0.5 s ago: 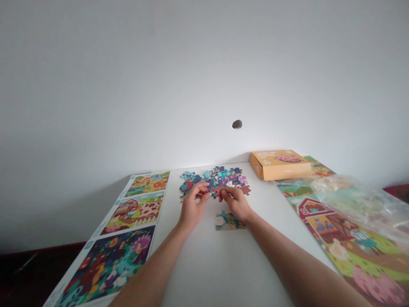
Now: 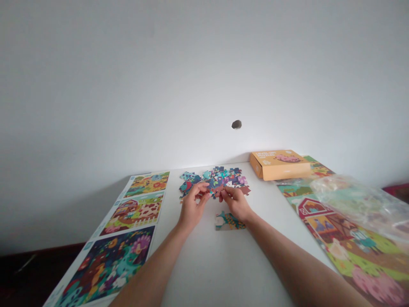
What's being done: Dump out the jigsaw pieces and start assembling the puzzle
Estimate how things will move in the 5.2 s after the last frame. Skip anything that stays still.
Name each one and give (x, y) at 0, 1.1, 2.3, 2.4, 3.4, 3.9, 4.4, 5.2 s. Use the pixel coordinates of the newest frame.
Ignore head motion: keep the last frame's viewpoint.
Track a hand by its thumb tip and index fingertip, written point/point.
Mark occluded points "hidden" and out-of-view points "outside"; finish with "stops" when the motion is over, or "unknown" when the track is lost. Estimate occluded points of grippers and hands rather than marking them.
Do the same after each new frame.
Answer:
purple and teal puzzle piece with white figure: hidden hidden (216, 194) (215, 194) (213, 191) (214, 191) (212, 192) (211, 216)
left hand: (209, 193)/(208, 185) (204, 191)/(201, 184) (215, 203)/(214, 181) (215, 201)/(215, 184) (213, 198)/(211, 181) (212, 199)/(211, 181) (212, 200)/(209, 183) (219, 229)/(220, 211)
right hand: (221, 190)/(220, 201) (229, 186)/(225, 191) (223, 190)/(222, 185) (221, 192)/(219, 187) (219, 199)/(215, 183) (220, 200)/(215, 183) (230, 190)/(226, 182) (227, 211)/(217, 187)

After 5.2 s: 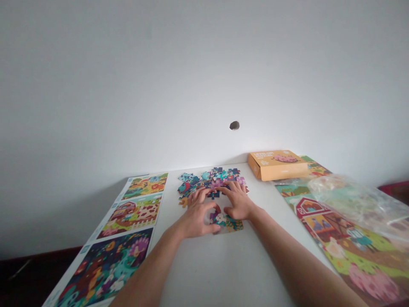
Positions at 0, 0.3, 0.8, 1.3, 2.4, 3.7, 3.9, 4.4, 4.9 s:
purple and teal puzzle piece with white figure: (210, 217) (209, 223) (208, 221) (207, 228) stops
left hand: (218, 229)/(219, 211) (214, 234)/(216, 216) (215, 231)/(215, 216) (215, 220)/(214, 213) (221, 226)/(216, 208) (213, 220)/(214, 207) (218, 229)/(216, 207) (218, 224)/(215, 207) (216, 222)/(214, 216)

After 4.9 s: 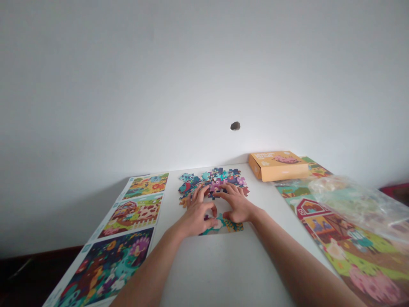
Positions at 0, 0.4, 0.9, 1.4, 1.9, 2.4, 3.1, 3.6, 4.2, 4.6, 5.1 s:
reddish-brown puzzle piece: hidden hidden (243, 193) (243, 193) (243, 193) (230, 192) (213, 191) (215, 189) (216, 188) (217, 187) (222, 186)
left hand: (216, 222)/(214, 217) (215, 216)/(213, 215) (200, 191)/(199, 187) (194, 190)/(196, 186) (203, 194)/(198, 188) (201, 193)/(199, 190) (196, 185)/(197, 188) (197, 186)/(199, 191) (199, 185)/(203, 188) (199, 187)/(201, 188) (192, 193)/(184, 187)

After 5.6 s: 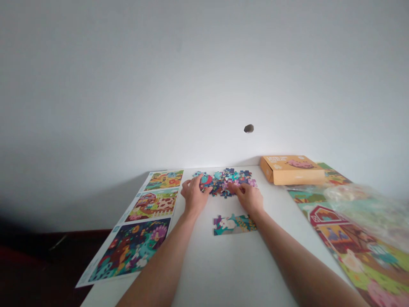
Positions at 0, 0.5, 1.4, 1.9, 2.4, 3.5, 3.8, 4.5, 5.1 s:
teal and red puzzle piece: (207, 181) (230, 184) stops
dark blue puzzle piece with red flower: hidden (205, 182) (207, 181) (216, 184) (217, 187) (213, 182) (218, 184) (218, 184) hidden
left hand: (210, 188)/(204, 176) (208, 186)/(206, 175) (208, 185)/(206, 175) (219, 189)/(215, 178) (216, 186)/(215, 179) (214, 183)/(214, 179) (217, 186)/(218, 180) (220, 186)/(219, 182) (201, 183)/(204, 178)

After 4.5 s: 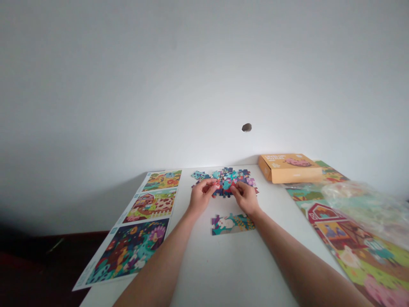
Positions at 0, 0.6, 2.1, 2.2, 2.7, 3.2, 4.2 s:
left hand: (218, 186)/(217, 182) (200, 182)/(202, 178) (199, 181)/(198, 179) (203, 184)/(202, 179) (223, 204)/(226, 189) (212, 192)/(213, 183) (217, 195)/(221, 187)
right hand: (232, 187)/(239, 195) (233, 186)/(235, 192) (239, 186)/(240, 188) (239, 186)/(241, 187) (229, 192)/(226, 186) (233, 192)/(232, 184) (236, 189)/(236, 180)

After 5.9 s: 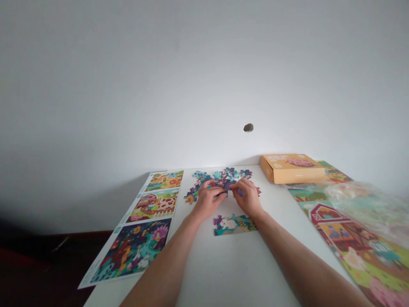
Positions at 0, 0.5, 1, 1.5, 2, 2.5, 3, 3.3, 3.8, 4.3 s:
pink and purple puzzle piece: hidden hidden hidden hidden hidden hidden (230, 188) (229, 188) (229, 184) (240, 187)
left hand: (225, 194)/(227, 192) (221, 187)/(222, 193) (214, 185)/(215, 188) (212, 189)/(207, 180) (217, 194)/(217, 183) (217, 194)/(217, 183) (229, 202)/(229, 182) (225, 195)/(225, 180) (222, 192)/(221, 179) (219, 195)/(218, 184)
right hand: (235, 188)/(231, 189) (232, 192)/(227, 195) (238, 185)/(234, 187) (237, 189)/(239, 183) (236, 190)/(240, 179) (245, 188)/(245, 180) (233, 183)/(230, 184) (233, 184)/(232, 187) (232, 187)/(232, 184) (238, 187)/(237, 179)

